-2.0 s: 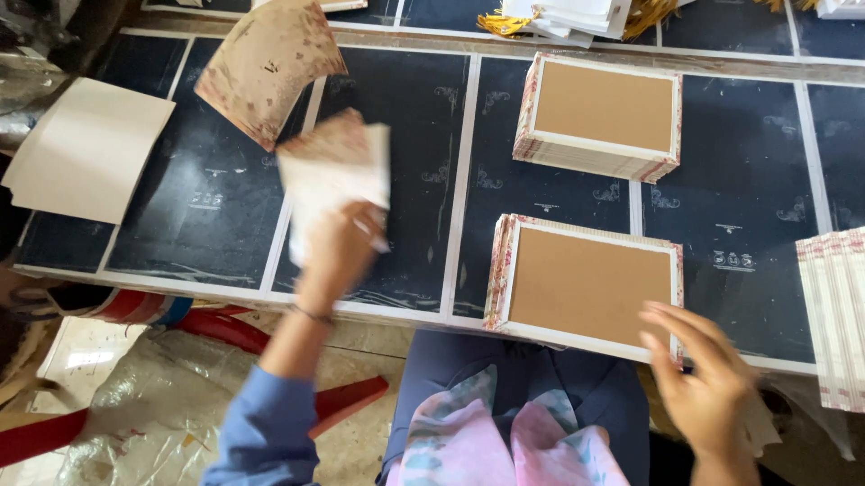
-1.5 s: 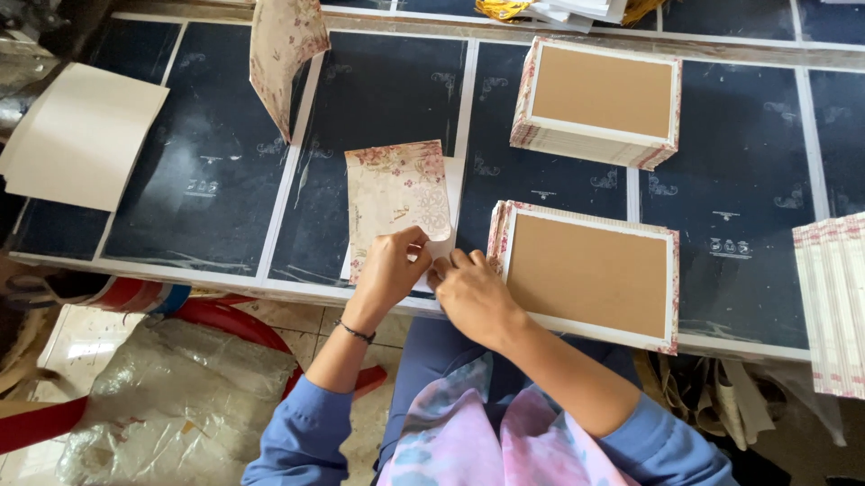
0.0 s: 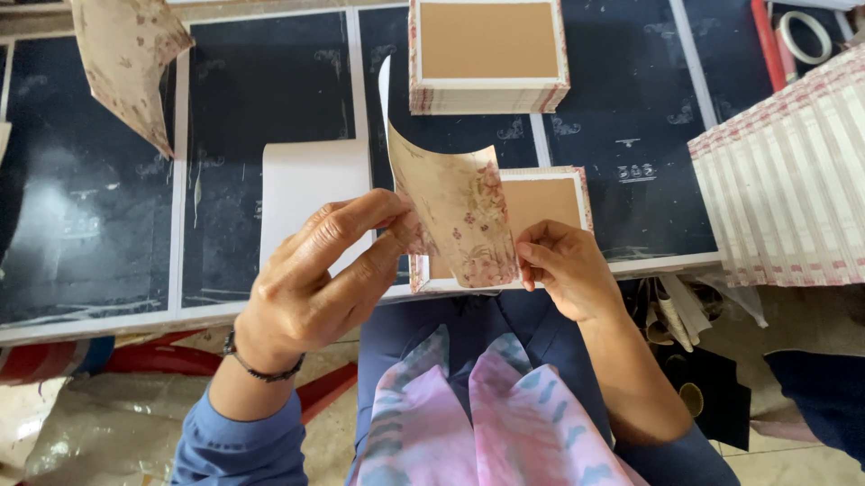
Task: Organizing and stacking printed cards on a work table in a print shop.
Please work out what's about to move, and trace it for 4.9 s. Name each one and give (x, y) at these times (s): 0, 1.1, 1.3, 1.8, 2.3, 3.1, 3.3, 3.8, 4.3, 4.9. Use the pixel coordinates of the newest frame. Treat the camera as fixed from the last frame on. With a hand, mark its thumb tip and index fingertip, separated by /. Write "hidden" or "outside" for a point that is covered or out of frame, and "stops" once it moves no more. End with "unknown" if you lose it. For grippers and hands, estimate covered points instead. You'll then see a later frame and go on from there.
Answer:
floral printed sheet: (449, 203) (519, 221) (516, 223) (515, 223) (515, 222) (503, 227) stops
left hand: (390, 236)/(403, 229) (411, 278)/(424, 267) (416, 279)/(426, 269) (413, 280)/(423, 269) (414, 278)/(423, 266) (415, 279)/(422, 269) (417, 278)/(423, 269) (417, 281)/(420, 224) (412, 252)/(419, 204) (412, 255)/(419, 207)
right hand: (517, 247)/(520, 250) (607, 269)/(613, 264) (604, 270)/(611, 264) (601, 271)/(608, 264) (599, 269)/(607, 264) (587, 274)/(595, 271) (587, 275)/(598, 272) (596, 279)/(586, 236) (581, 259)/(578, 225) (584, 250)/(577, 217)

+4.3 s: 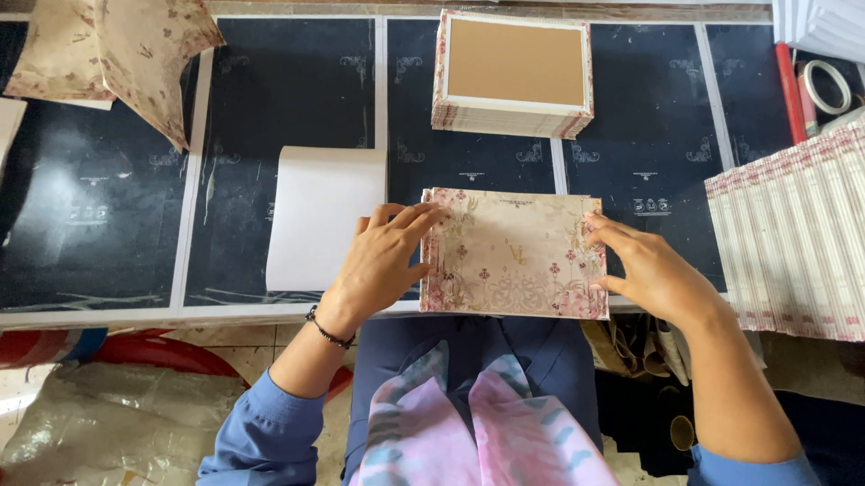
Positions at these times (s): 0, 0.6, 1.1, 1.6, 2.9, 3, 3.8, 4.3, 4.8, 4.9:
floral printed sheet: (515, 254) (516, 254) (515, 253) (514, 253) (577, 204) (569, 208) (533, 247) (525, 248) stops
left hand: (425, 267)/(437, 220) (425, 271)/(436, 222) (431, 234)/(426, 188) (396, 231)/(408, 203) (480, 274)/(464, 261) (468, 272)/(452, 257) (435, 293)/(440, 275) (433, 296)/(437, 278) (441, 300)/(441, 279) (440, 299)/(440, 279)
right hand: (594, 288)/(593, 254) (598, 279)/(593, 245) (556, 215)/(555, 199) (469, 203)/(474, 195) (673, 256)/(717, 252) (662, 258)/(693, 251) (612, 307)/(622, 301) (604, 305)/(616, 300) stops

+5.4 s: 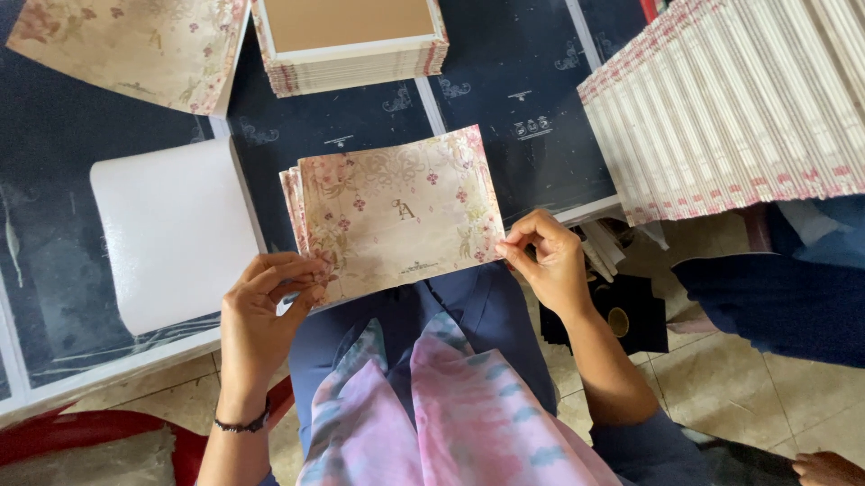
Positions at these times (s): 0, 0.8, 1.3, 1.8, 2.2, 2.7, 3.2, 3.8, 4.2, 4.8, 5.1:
floral printed sheet with white back: (176, 234) (176, 234) (176, 234) (176, 234) (176, 234) (176, 234) (185, 236) (110, 255) (246, 240) (334, 292) (421, 169)
brown board with white border: (350, 22) (350, 22) (350, 22) (350, 22) (350, 22) (346, 72) (376, 226) (331, 258) stops
left hand: (323, 290)/(319, 263) (312, 258)/(303, 210) (314, 257)/(303, 217) (317, 262)/(304, 212) (310, 258)/(304, 214) (309, 256)/(302, 210) (91, 316)/(107, 272) outside (87, 244)/(120, 254) (289, 220)/(287, 213) (266, 262)/(254, 227)
right hand: (495, 246)/(506, 242) (503, 237)/(496, 228) (492, 227)/(481, 199) (476, 183)/(479, 173) (389, 84)/(371, 15) (452, 84)/(427, 60) (437, 278)/(428, 256) (438, 249)/(428, 232) (400, 267)/(407, 241) (469, 225)/(468, 229) (528, 210)/(540, 210)

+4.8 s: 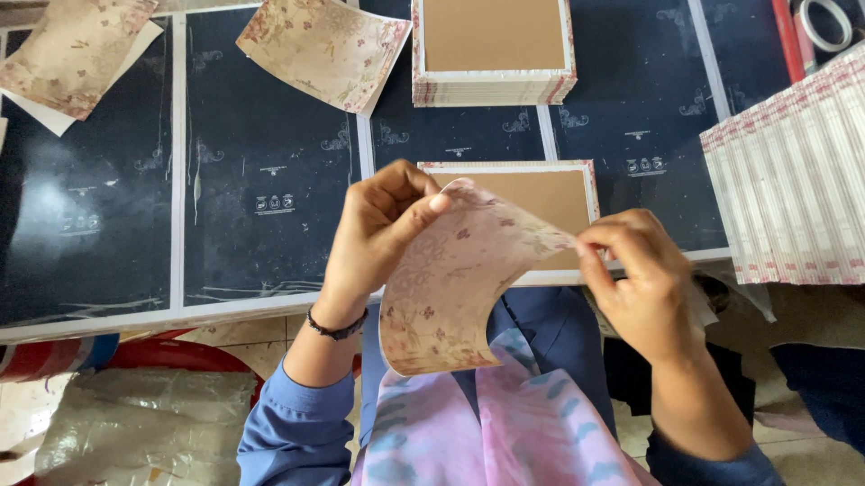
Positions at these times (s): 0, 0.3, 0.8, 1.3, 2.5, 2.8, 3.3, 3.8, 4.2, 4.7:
floral printed sheet with white back: (453, 270) (541, 181) (516, 213) (515, 216) (508, 219) (505, 221) (504, 220) (506, 222) stops
left hand: (443, 197)/(438, 193) (410, 231)/(398, 203) (420, 252)/(417, 254) (424, 254)/(413, 252) (423, 255)/(420, 227) (416, 237)/(418, 217) (419, 214)/(422, 186) (416, 217)/(423, 185) (424, 213)/(424, 178) (407, 205)/(414, 175)
right hand: (584, 237)/(584, 239) (643, 235)/(655, 237) (611, 260)/(617, 261) (605, 261)/(613, 257) (599, 267)/(601, 255) (595, 267)/(597, 253) (596, 249)/(594, 237) (556, 218)/(569, 181) (524, 104)/(530, 60) (526, 79)/(515, 55)

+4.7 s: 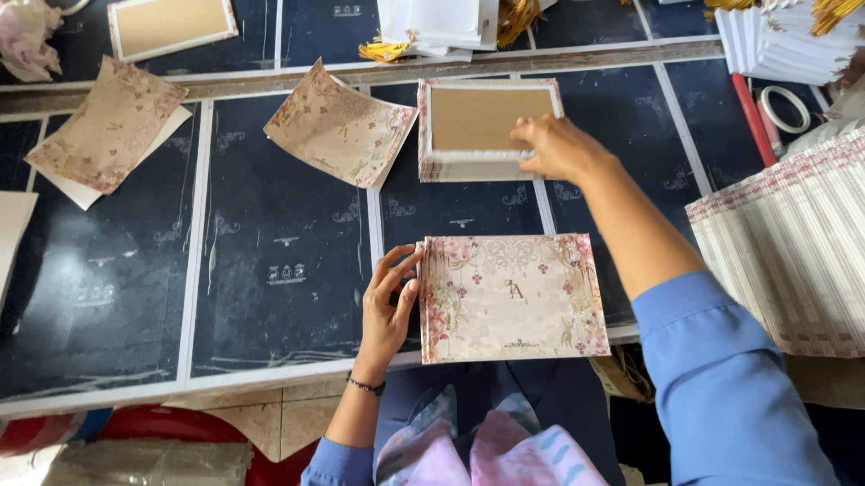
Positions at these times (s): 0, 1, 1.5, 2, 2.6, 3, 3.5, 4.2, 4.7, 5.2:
curled floral printed sheet: (341, 128) (341, 128) (291, 99) (315, 282) (91, 221) (285, 267) (422, 231) (531, 282) (529, 289) (525, 289)
white-backed sheet: hidden hidden (356, 109) (369, 326) (318, 281) stops
brown board with white border: (492, 119) (507, 295) (506, 310) (506, 310) (506, 310) (506, 310) (506, 310) hidden hidden hidden
left hand: (417, 279)/(423, 251) (370, 198)/(368, 188) (309, 140)/(306, 149) (348, 337)/(352, 330) (60, 271)/(38, 282) (314, 306)/(287, 281) (443, 308)/(445, 284) (432, 335)/(423, 341) (436, 343)/(425, 343) (438, 344)/(428, 344)
right hand: (524, 160)/(513, 139) (532, 368)/(535, 325) (544, 353)/(544, 318) (407, 365)/(392, 352) (376, 331)/(375, 329) (355, 336)/(381, 309) (544, 289)/(551, 295) (623, 338)/(627, 327) (619, 339)/(621, 329) (615, 336)/(618, 329)

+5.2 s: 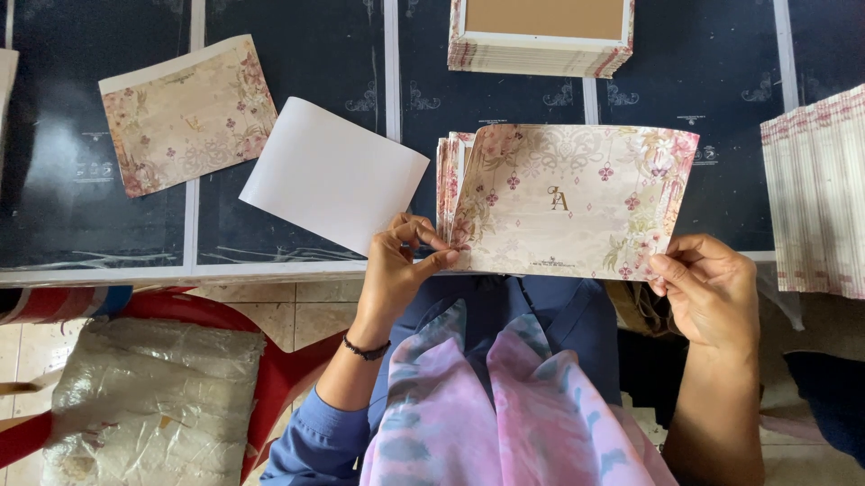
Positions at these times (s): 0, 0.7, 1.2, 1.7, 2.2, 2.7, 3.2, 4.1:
curled floral printed sheet: (565, 201) (552, 203) stops
brown board with white border: (543, 18) (543, 18) (543, 18) (543, 18) (543, 18) (543, 18) (543, 18) outside
left hand: (459, 254)/(448, 253) (457, 256)/(443, 252) (460, 253)/(438, 241) (450, 223)/(454, 202) (449, 211)/(454, 169) (452, 216)/(454, 172) (532, 288)/(563, 254) (539, 325)/(567, 258)
right hand: (656, 263)/(662, 255) (635, 259)/(652, 247) (634, 259)/(645, 247) (633, 263)/(639, 241) (625, 238)/(633, 212) (587, 226)/(621, 168) (561, 70)/outside (581, 54)/(574, 12)

